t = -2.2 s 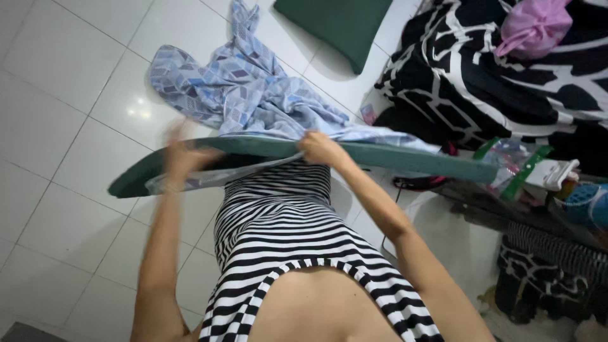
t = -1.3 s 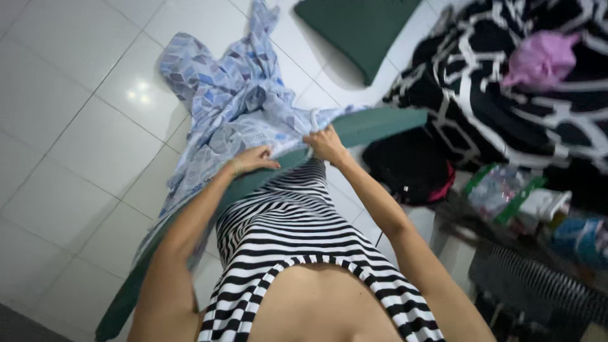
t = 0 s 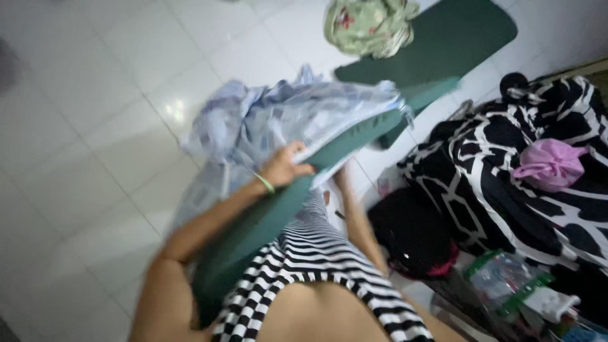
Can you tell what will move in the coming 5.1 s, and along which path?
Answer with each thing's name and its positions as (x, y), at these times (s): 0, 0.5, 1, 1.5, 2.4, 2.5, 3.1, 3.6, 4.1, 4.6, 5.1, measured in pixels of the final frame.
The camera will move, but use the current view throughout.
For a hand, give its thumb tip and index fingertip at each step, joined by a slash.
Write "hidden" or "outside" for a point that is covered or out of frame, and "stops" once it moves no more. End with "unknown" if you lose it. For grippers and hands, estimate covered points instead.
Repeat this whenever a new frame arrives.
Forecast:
dark green foam pad: (299, 185) (259, 168) (249, 119) (257, 82) (227, 85) (195, 96) (141, 167) (125, 139) (165, 118) (202, 110) (240, 115)
blue patterned zippered cover: (275, 123) (252, 120) (256, 160) (269, 141) (206, 164) (177, 172) (199, 146) (217, 159) (198, 116) (182, 120) (201, 110)
left hand: (311, 165)/(303, 145) (236, 175)/(236, 178) (200, 148)/(196, 153) (235, 166)/(238, 130) (52, 191)/(48, 211) (1, 215)/outside (0, 244)/outside (49, 203)/(47, 201) (223, 146)/(230, 144) (225, 143)/(228, 146) (227, 156)/(230, 160)
right hand: (340, 132)/(341, 121) (264, 172)/(258, 172) (281, 134)/(281, 133) (258, 192)/(254, 175) (315, 138)/(321, 93) (314, 132)/(317, 88) (277, 201)/(266, 193) (270, 182)/(267, 179) (235, 152)/(238, 153) (255, 146)/(261, 142) (261, 186)/(270, 189)

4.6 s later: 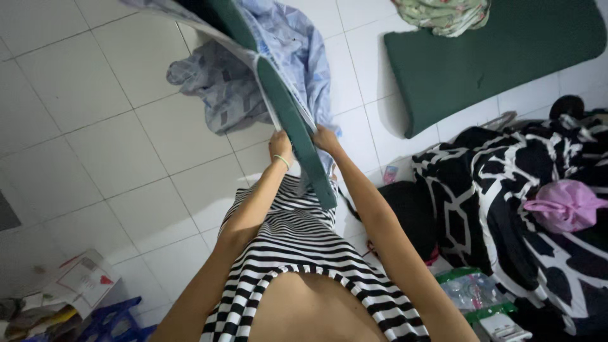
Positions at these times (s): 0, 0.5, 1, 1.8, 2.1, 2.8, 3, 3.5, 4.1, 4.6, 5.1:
dark green foam pad: (266, 76) (302, 93) (317, 97) (308, 97) (308, 99) (294, 68) (302, 66) (303, 64) (300, 65) (294, 67) (290, 66)
blue patterned zippered cover: (242, 81) (263, 75) (277, 82) (268, 78) (272, 73) (274, 89) (275, 84) (271, 90) (267, 86) (265, 88) (264, 90)
left hand: (281, 122)/(281, 124) (277, 133)/(278, 137) (296, 134)/(290, 131) (305, 144)/(286, 138) (313, 105)/(296, 106) (300, 120)/(298, 121) (301, 122)/(297, 123) (301, 126)/(305, 113) (298, 130)/(299, 131) (289, 135)/(291, 131) (287, 130)/(290, 126)
right hand: (307, 130)/(313, 126) (300, 172)/(308, 176) (293, 190)/(294, 183) (313, 114)/(319, 101) (311, 117)/(319, 109) (298, 123)/(299, 124) (304, 113)/(303, 115) (302, 94)/(305, 92) (305, 104)/(304, 102) (298, 108)/(296, 108) (294, 98)/(293, 99)

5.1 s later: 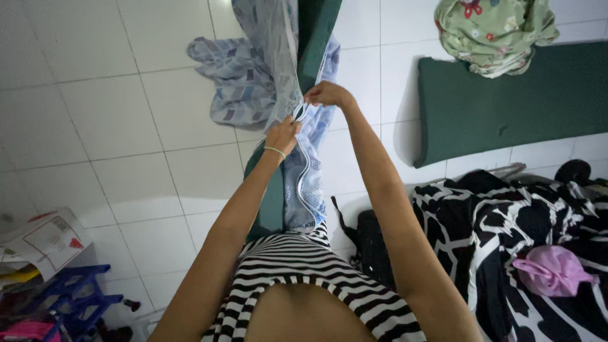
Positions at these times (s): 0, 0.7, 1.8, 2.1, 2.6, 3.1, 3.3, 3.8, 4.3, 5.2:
dark green foam pad: (312, 65) (307, 66) (312, 63) (309, 70) (308, 60) (311, 78) (307, 73) (305, 71) stops
left hand: (292, 133)/(295, 130) (292, 134)/(293, 131) (299, 130)/(298, 128) (290, 139)/(295, 133) (310, 119)/(299, 99) (299, 110)/(287, 95) (294, 115)/(283, 107) (298, 121)/(293, 122) (300, 127)/(294, 117) (294, 127)/(290, 122)
right hand: (308, 100)/(306, 101) (301, 104)/(302, 107) (306, 95)/(306, 100) (303, 117)/(301, 117) (308, 92)/(305, 89) (297, 129)/(304, 117) (311, 127)/(312, 119) (294, 138)/(293, 134) (300, 100)/(302, 94) (303, 111)/(303, 112)

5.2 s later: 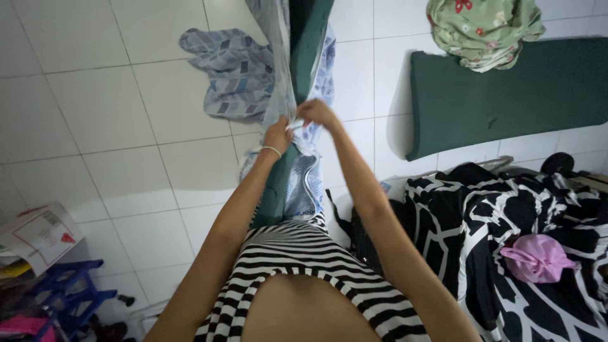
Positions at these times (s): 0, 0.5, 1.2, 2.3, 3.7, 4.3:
dark green foam pad: (303, 68) (304, 69) (313, 75) (318, 66) (305, 71) (316, 67)
right hand: (300, 113)/(299, 114) (299, 106)/(301, 102) (305, 145)/(310, 138) (308, 101)/(309, 97) (296, 110)/(296, 114) (293, 122)/(294, 120)

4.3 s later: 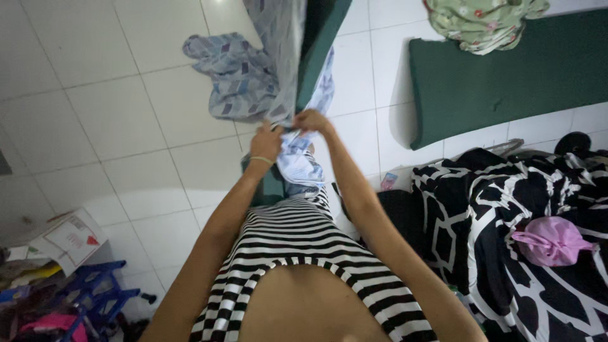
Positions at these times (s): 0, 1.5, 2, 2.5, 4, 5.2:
dark green foam pad: (310, 66) (316, 72) (326, 77) (293, 79) (302, 79) (337, 118)
blue patterned zippered cover: (275, 81) (286, 80) (289, 76) (322, 98) (328, 103) (308, 90)
left hand: (279, 139)/(280, 130) (299, 129)/(286, 116) (305, 124)/(293, 110) (298, 135)/(298, 123) (298, 123)/(295, 121) (318, 130)/(316, 132)
right hand: (291, 123)/(292, 121) (281, 178)/(287, 176) (317, 120)/(322, 116) (295, 145)/(300, 140) (294, 139)/(297, 134) (294, 164)/(293, 158)

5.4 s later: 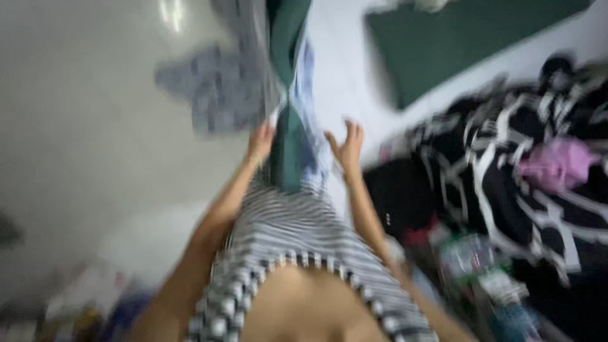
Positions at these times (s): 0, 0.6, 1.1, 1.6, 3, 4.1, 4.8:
dark green foam pad: (285, 71) (295, 62) (278, 55) (293, 58) (279, 64) (279, 62) (282, 44)
blue patterned zippered cover: (257, 85) (264, 76) (302, 82) (266, 75) (308, 76) (260, 74) (261, 68)
left hand: (277, 123)/(275, 122) (292, 127)/(294, 119) (282, 143)/(280, 138) (286, 116)/(284, 117) (283, 91)/(279, 84) (283, 121)/(287, 121) (291, 106)/(289, 108)
right hand: (329, 134)/(346, 123) (296, 135)/(297, 135) (278, 146)/(279, 140) (282, 140)/(289, 134) (287, 105)/(302, 102) (297, 128)/(298, 124) (287, 83)/(286, 79)

